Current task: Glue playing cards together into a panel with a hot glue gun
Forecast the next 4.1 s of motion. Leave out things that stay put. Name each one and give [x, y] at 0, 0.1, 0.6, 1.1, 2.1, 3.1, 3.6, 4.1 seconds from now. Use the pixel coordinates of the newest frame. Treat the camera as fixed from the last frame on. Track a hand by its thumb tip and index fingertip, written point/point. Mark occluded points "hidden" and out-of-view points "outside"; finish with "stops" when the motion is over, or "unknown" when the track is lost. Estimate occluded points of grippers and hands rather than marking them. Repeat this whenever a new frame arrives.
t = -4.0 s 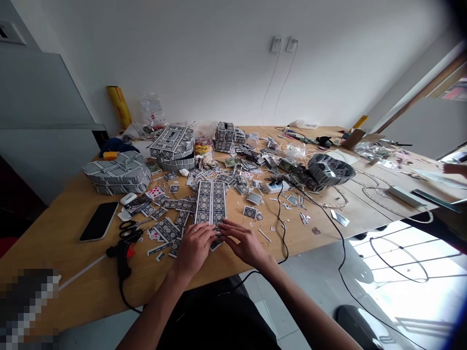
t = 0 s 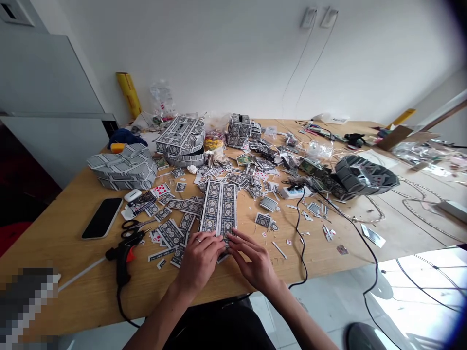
right hand: [232, 250]/[227, 250] [231, 250]/[226, 250] [231, 250]/[226, 249] [231, 250]/[225, 247] [231, 255]/[228, 243] [246, 240]/[243, 242] [232, 250]/[226, 242] [232, 250]/[227, 243]

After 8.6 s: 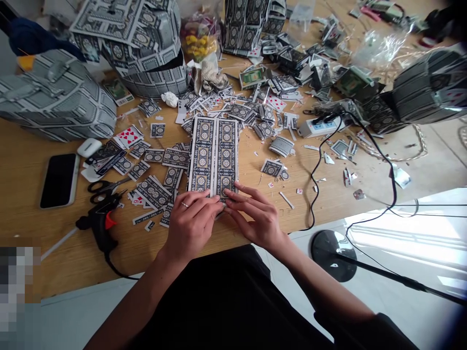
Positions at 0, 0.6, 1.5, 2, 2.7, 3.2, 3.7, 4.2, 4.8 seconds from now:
glued playing card panel: [214, 159] [214, 160] [215, 160] [214, 160] [214, 161] [214, 163] [215, 165] [210, 162] [206, 180]
left hand: [217, 207]/[223, 207] [217, 207]/[223, 207] [217, 207]/[224, 207] [217, 207]/[223, 207] [212, 214]/[223, 202] [198, 222]/[201, 229] [197, 211]/[181, 195] [182, 200]/[160, 175] [162, 165]/[157, 156]
right hand: [229, 210]/[223, 207] [229, 210]/[225, 207] [229, 210]/[224, 208] [229, 210]/[223, 208] [237, 210]/[228, 201] [236, 218]/[226, 214] [244, 131]/[244, 126] [247, 121]/[248, 129] [251, 203]/[254, 195]

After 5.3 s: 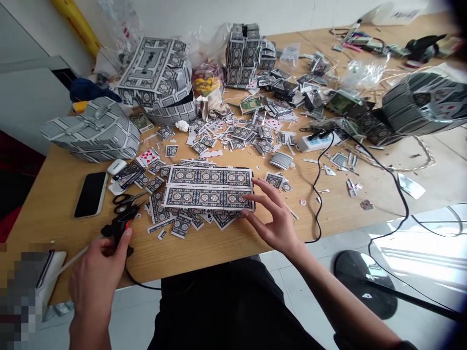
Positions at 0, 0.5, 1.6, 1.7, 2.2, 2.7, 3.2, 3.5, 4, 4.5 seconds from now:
black hot glue gun: [117, 229] [95, 240] [208, 221] [210, 221] [214, 221] [218, 219] [218, 217] [219, 216] [208, 213] [205, 213]
left hand: [131, 232]/[117, 250] [114, 246]/[116, 246] [220, 226]/[212, 232] [222, 225]/[214, 231] [227, 222]/[220, 227] [231, 224]/[222, 225] [229, 223]/[224, 218] [231, 222]/[224, 217] [225, 221]/[214, 219] [220, 221]/[208, 222]

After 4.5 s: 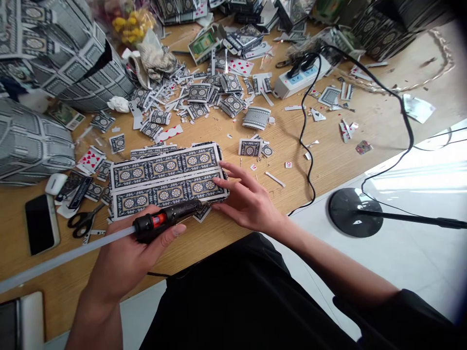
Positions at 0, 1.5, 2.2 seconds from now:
black hot glue gun: [163, 220] [126, 235] [175, 225]
left hand: [181, 226]/[171, 229] [136, 236]/[156, 240] [190, 227]/[187, 233]
right hand: [216, 206]/[212, 182] [246, 165]/[247, 163] [219, 205]/[213, 187]

